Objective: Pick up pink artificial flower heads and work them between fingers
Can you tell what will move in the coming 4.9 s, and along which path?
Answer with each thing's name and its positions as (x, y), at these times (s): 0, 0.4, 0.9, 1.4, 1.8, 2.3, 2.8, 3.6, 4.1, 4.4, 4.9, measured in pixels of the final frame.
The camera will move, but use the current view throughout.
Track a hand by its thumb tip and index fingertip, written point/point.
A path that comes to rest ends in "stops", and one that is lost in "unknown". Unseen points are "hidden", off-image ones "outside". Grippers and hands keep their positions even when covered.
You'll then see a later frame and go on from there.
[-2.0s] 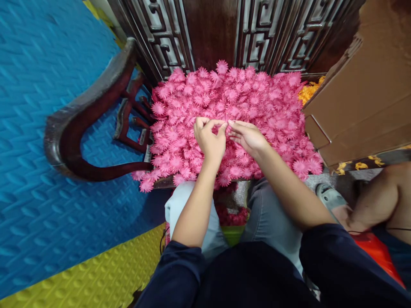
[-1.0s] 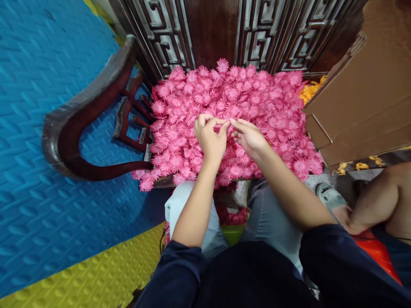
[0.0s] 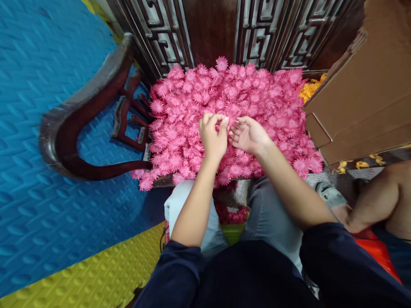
pink artificial flower head: (226, 121) (212, 114) (209, 117) hidden hidden hidden hidden hidden hidden hidden hidden
pink artificial flower head: hidden hidden (243, 123) (222, 123) (222, 125) (221, 130) (247, 110) (231, 122) hidden hidden hidden
left hand: (226, 118)/(226, 123) (214, 113)/(217, 122) (201, 108)/(205, 121) (218, 121)/(211, 123) (222, 123)/(215, 118) (220, 112)/(216, 117) unknown
right hand: (235, 118)/(235, 123) (232, 124)/(230, 123) (247, 111)/(249, 119) (221, 119)/(227, 126) (220, 123)/(228, 126) (221, 124)/(224, 125) (247, 105)/(245, 102) (228, 121)/(230, 122) (230, 119)/(233, 110) (209, 207)/(210, 205) unknown

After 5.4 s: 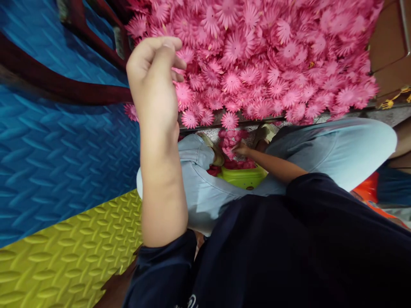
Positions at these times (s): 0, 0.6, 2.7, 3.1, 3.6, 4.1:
pink artificial flower head: hidden hidden (289, 42) outside hidden hidden
left hand: (168, 48)/(183, 45) (241, 143)/(246, 127) (260, 13)/(260, 16) outside outside (288, 9)/outside
right hand: (228, 149)/(227, 148) (238, 155)/(235, 151) (284, 50)/(294, 42) outside (286, 15)/outside (305, 5)/(302, 14)

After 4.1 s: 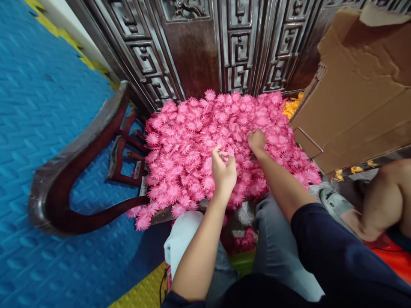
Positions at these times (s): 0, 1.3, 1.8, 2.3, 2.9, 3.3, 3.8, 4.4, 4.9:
stack of pink flower heads: hidden (241, 121) (221, 144) (217, 148) (216, 148) (210, 148) (212, 141) (215, 147) (215, 142)
left hand: (230, 155)/(224, 147) (226, 151)/(226, 146) (216, 142)/(210, 141) unknown
right hand: (251, 133)/(252, 134) (238, 124)/(238, 124) (218, 151)/(217, 149) (217, 143)/(217, 153) (214, 144)/(211, 154) (211, 145)/(213, 150) (212, 143)/(217, 149) (212, 142)/(217, 154) (214, 142)/(220, 146)

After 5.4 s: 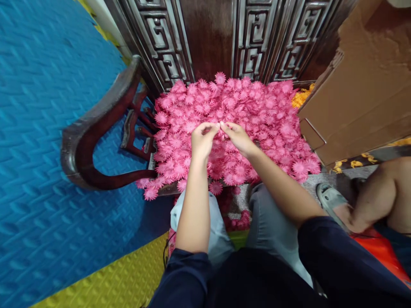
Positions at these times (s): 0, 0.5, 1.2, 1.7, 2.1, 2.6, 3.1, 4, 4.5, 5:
stack of pink flower heads: (220, 127) (222, 125) (229, 123) (223, 129) hidden hidden hidden hidden hidden hidden
stack of pink flower heads: hidden hidden hidden hidden hidden hidden (246, 119) (248, 109) (222, 134) (227, 130)
left hand: (220, 125)/(220, 125) (217, 126)/(215, 126) (187, 122)/(184, 120) (219, 129)/(218, 128) (195, 128)/(186, 121) (226, 150)/(208, 132) (228, 153)/(214, 136) (229, 140)/(219, 131) (221, 136)/(218, 139) (199, 129)/(199, 135)
right hand: (219, 121)/(222, 132) (225, 116)/(227, 131) (225, 123)/(230, 128) (224, 130)/(225, 129) (250, 129)/(249, 127) (244, 128)/(249, 114) (244, 121)/(241, 125) (245, 107)/(247, 112) (220, 137)/(225, 135) (221, 133)/(227, 131)

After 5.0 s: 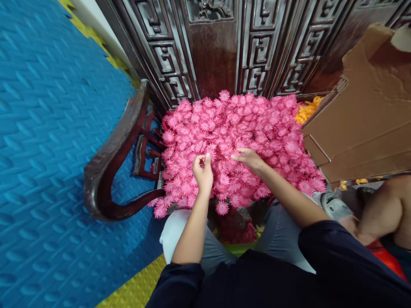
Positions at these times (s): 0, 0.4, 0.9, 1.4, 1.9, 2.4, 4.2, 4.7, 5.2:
handful of pink flower heads: hidden hidden hidden hidden hidden hidden (235, 147) (251, 136) (266, 126)
pink artificial flower head: hidden hidden hidden hidden hidden hidden (218, 161) (201, 156) (202, 160)
left hand: (207, 155)/(207, 159) (228, 162)/(225, 160) (209, 157)/(208, 156) (228, 164)/(228, 166) (204, 158)/(195, 152) (202, 162)/(194, 155) (223, 163)/(215, 154) (207, 157)/(200, 154) (208, 159)/(198, 154)
right hand: (229, 158)/(234, 153) (227, 160)/(234, 159) (233, 148)/(236, 158) (226, 159)/(228, 157) (229, 146)/(232, 140) (212, 174)/(207, 154) (234, 147)/(234, 152) unknown

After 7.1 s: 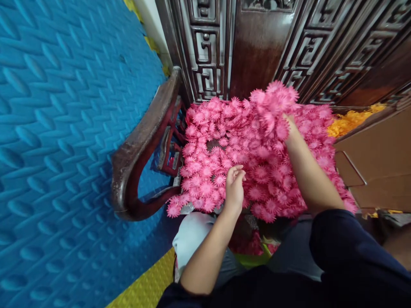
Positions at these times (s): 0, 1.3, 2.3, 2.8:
left hand: (243, 172)/(243, 168) (247, 178)/(248, 176) (246, 180)/(249, 178) (247, 180)/(249, 179)
right hand: (273, 109)/(267, 113) (217, 140)/(215, 134) (210, 144)/(209, 125) (208, 148)/(207, 142)

